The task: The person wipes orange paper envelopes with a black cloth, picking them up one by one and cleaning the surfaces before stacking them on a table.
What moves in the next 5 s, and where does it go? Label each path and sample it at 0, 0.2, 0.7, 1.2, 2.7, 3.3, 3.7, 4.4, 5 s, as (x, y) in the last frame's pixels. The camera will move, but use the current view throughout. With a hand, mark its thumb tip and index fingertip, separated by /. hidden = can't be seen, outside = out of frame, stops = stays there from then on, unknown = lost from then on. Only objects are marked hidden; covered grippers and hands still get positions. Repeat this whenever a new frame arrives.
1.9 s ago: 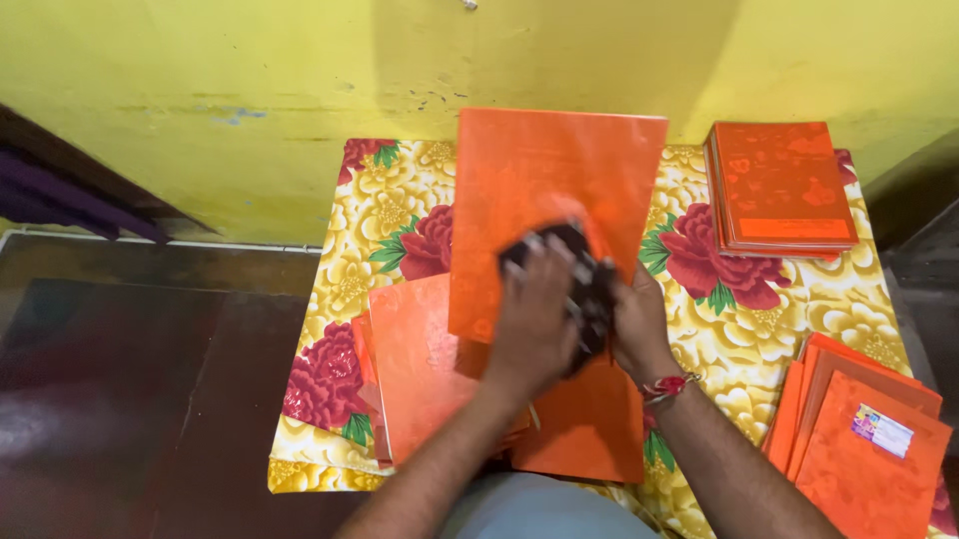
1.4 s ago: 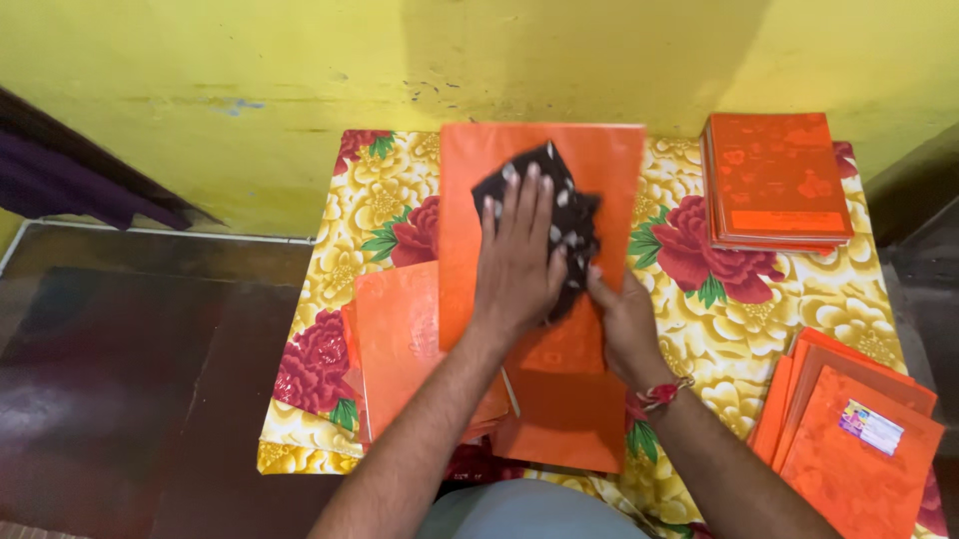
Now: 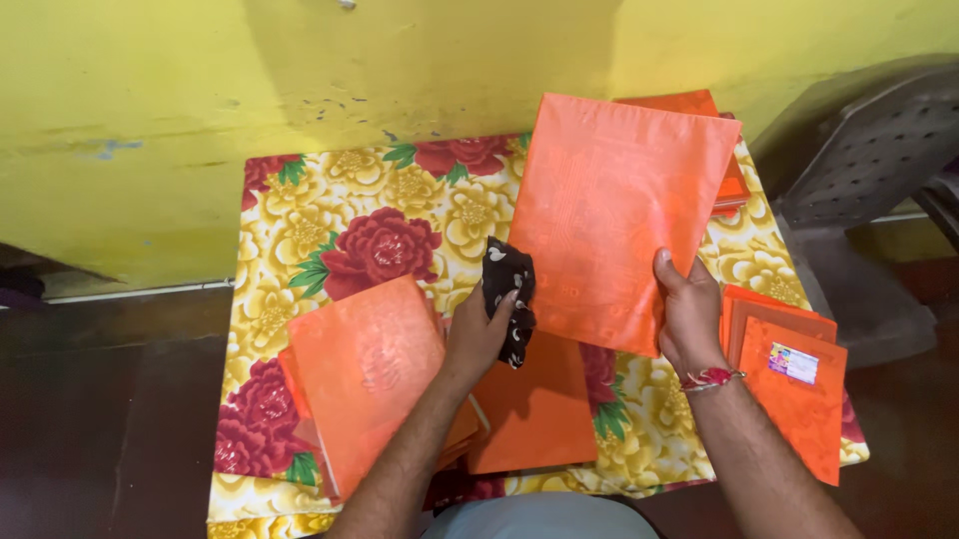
black polka-dot cloth: (509, 296) (557, 286) (621, 252) (650, 239) (645, 213) (613, 159) (617, 165) (635, 221) (636, 239)
orange covered notebook with faint print: (617, 222) (652, 216) (703, 193) (700, 177) (692, 138) (675, 163) (669, 170) (682, 150) (681, 137)
left hand: (514, 294)/(505, 279) (566, 290)/(549, 267) (628, 253)/(619, 243) (655, 234)/(643, 231) (661, 203)/(630, 175) (605, 130)/(614, 138) (606, 127)/(613, 137) (622, 188)/(630, 192) (622, 207)/(627, 209)
right hand: (662, 252)/(655, 236) (699, 236)/(695, 219) (743, 214)/(759, 177) (730, 187)/(740, 154) (713, 212)/(728, 164) (750, 89)/(707, 107) (712, 116)/(703, 113) (731, 162)/(720, 152) (755, 177)/(737, 173)

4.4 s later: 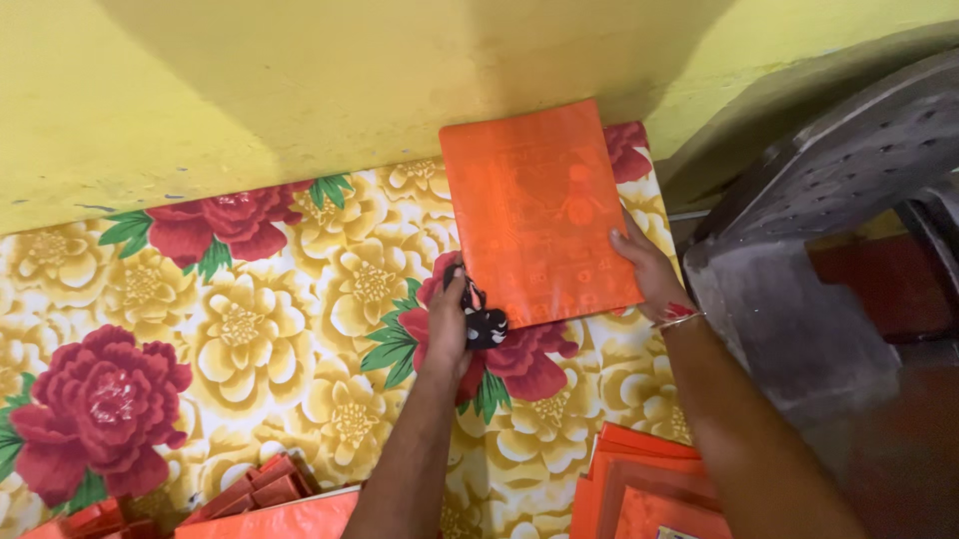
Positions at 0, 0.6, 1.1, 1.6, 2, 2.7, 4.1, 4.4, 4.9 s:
black polka-dot cloth: (479, 319) (482, 345) (341, 421) (58, 527) outside outside outside outside outside
orange covered notebook with faint print: (541, 214) (527, 210) outside stops
glossy orange covered notebook with emblem: (7, 536) (7, 536) (7, 536) (7, 536) (7, 536) (7, 536) outside outside outside
left hand: (459, 272)/(476, 272) (457, 303)/(473, 296) (275, 384)/(321, 347) outside/(47, 437) outside outside outside outside outside/(17, 514)
right hand: (613, 231)/(607, 202) (643, 259)/(625, 239) (372, 430)/(376, 369) outside/(51, 501) outside outside outside outside outside

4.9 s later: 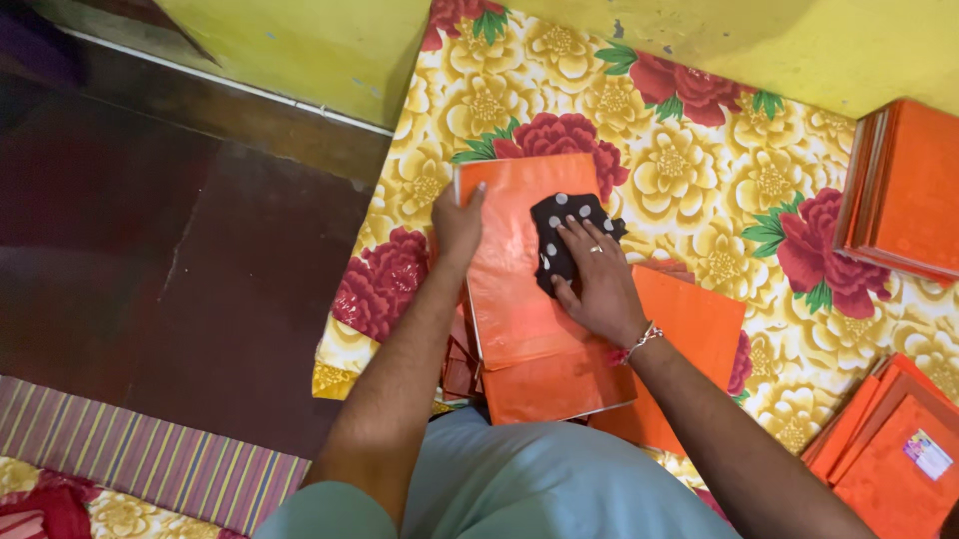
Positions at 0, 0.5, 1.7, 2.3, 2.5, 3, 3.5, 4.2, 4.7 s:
black polka-dot cloth: (571, 234) (524, 206) (527, 255) (494, 221) (500, 271) (544, 221) (518, 216) (550, 208) (498, 244)
left hand: (483, 186)/(475, 184) (462, 226)/(458, 220) (459, 232)/(445, 221) (455, 235)/(446, 225) (455, 235)/(448, 228) (463, 242)/(450, 225) (488, 271)/(459, 217) (492, 277)/(466, 215) (466, 237)/(469, 218)
right hand: (557, 282)/(562, 226) (507, 239)/(511, 194) (525, 303)/(513, 257) (484, 267)/(477, 215) (490, 327)/(473, 279) (524, 258)/(523, 211) (521, 244)/(509, 203) (539, 226)/(534, 192) (487, 288)/(476, 241)

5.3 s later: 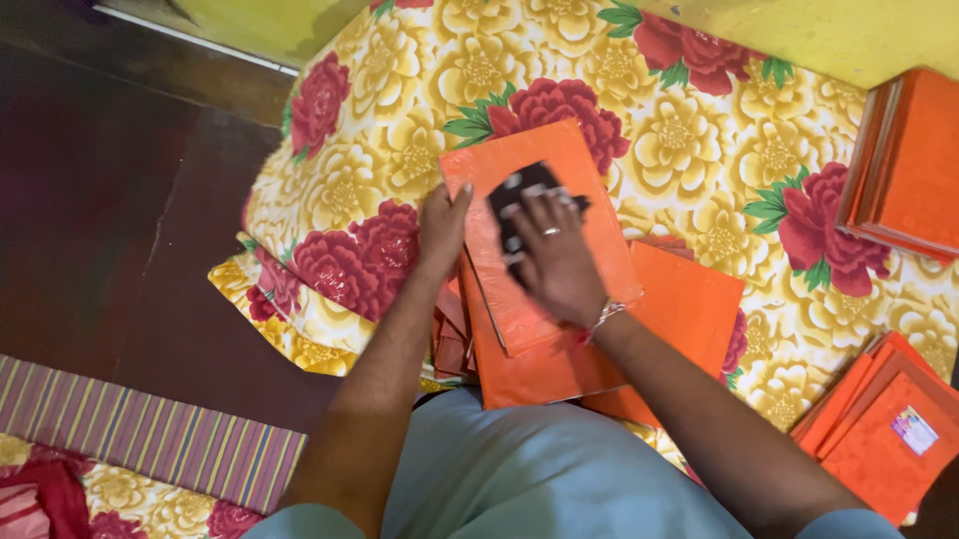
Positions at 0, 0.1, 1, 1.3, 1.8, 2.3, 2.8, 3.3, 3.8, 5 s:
black polka-dot cloth: (529, 210) (505, 218) (502, 203) (576, 184) (487, 194) (590, 170) (521, 181) (571, 168) (564, 172) (569, 187)
glossy orange covered notebook with emblem: (539, 235) (537, 228) (527, 221) (518, 224) (525, 226) (525, 226) (520, 229) (514, 229) (506, 222) (513, 244)
left hand: (468, 183)/(467, 185) (474, 171)/(467, 169) (461, 200)/(447, 191) (450, 230)/(444, 224) (467, 229)/(435, 207) (476, 225)/(449, 203) (463, 235)/(442, 221) (450, 176)/(446, 165) (433, 199)/(420, 184) (465, 235)/(448, 217)
right hand: (523, 254)/(516, 205) (504, 271)/(492, 223) (495, 253)/(481, 205) (558, 223)/(558, 175) (479, 239)/(466, 196) (565, 195)/(572, 154) (512, 224)/(505, 179) (551, 205)/(551, 162) (547, 211)/(544, 166) (552, 227)/(552, 178)

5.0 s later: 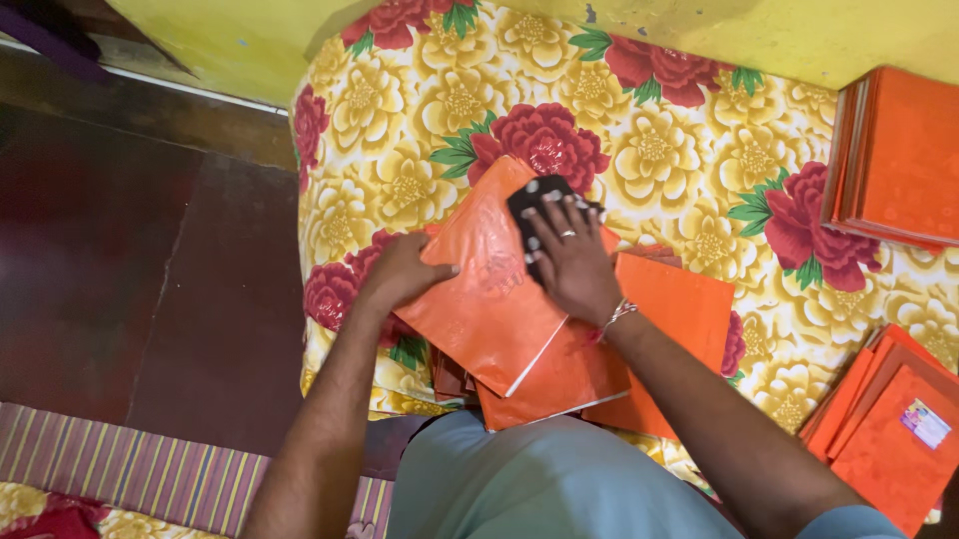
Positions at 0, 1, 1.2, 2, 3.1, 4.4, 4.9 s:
black polka-dot cloth: (548, 217) (497, 254) (508, 254) (509, 268) (520, 245) (481, 255) (547, 223)
glossy orange covered notebook with emblem: (502, 274) (505, 263) (505, 262) (503, 260) (497, 255) (495, 274) (505, 280)
left hand: (454, 269)/(438, 253) (453, 258)/(449, 241) (453, 259)/(446, 244) (459, 263)/(446, 243) (448, 227)/(433, 215) (430, 233)/(423, 223) (445, 276)/(433, 250)
right hand: (537, 256)/(532, 210) (497, 305)/(483, 260) (508, 300)/(491, 259) (513, 315)/(492, 275) (519, 290)/(504, 246) (484, 304)/(465, 259) (534, 248)/(532, 203)

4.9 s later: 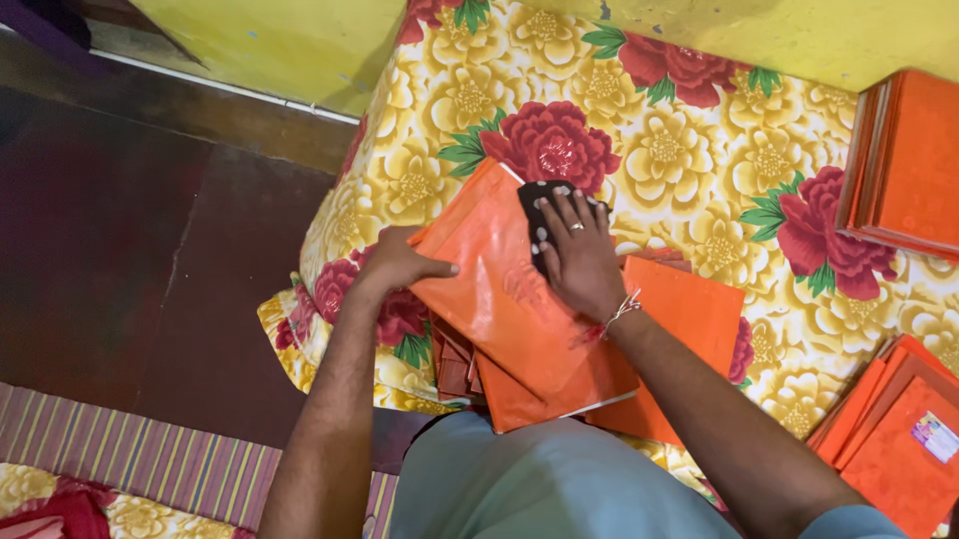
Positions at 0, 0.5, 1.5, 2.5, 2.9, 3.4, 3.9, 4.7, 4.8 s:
black polka-dot cloth: (559, 220) (519, 228) (581, 229) (546, 220) (573, 227) (516, 249) (526, 158) (584, 58) (598, 3)
glossy orange covered notebook with emblem: (514, 277) (525, 278) (524, 274) (536, 258) (541, 264) (541, 262) (566, 142) (609, 86) (600, 91)
left hand: (453, 271)/(441, 244) (461, 234)/(443, 240) (459, 248)/(443, 247) (473, 232)/(464, 218) (474, 242)/(465, 231) (479, 249)/(477, 235) (486, 193)/(476, 173) (614, 85)/(550, 10) (630, 25)/outside
right hand: (545, 245)/(544, 200) (511, 273)/(504, 226) (561, 257)/(567, 212) (533, 261)/(530, 214) (548, 258)/(559, 214) (568, 267)/(597, 225) (623, 183)/(609, 173) (656, 122)/(654, 104) (661, 124)/(656, 106)

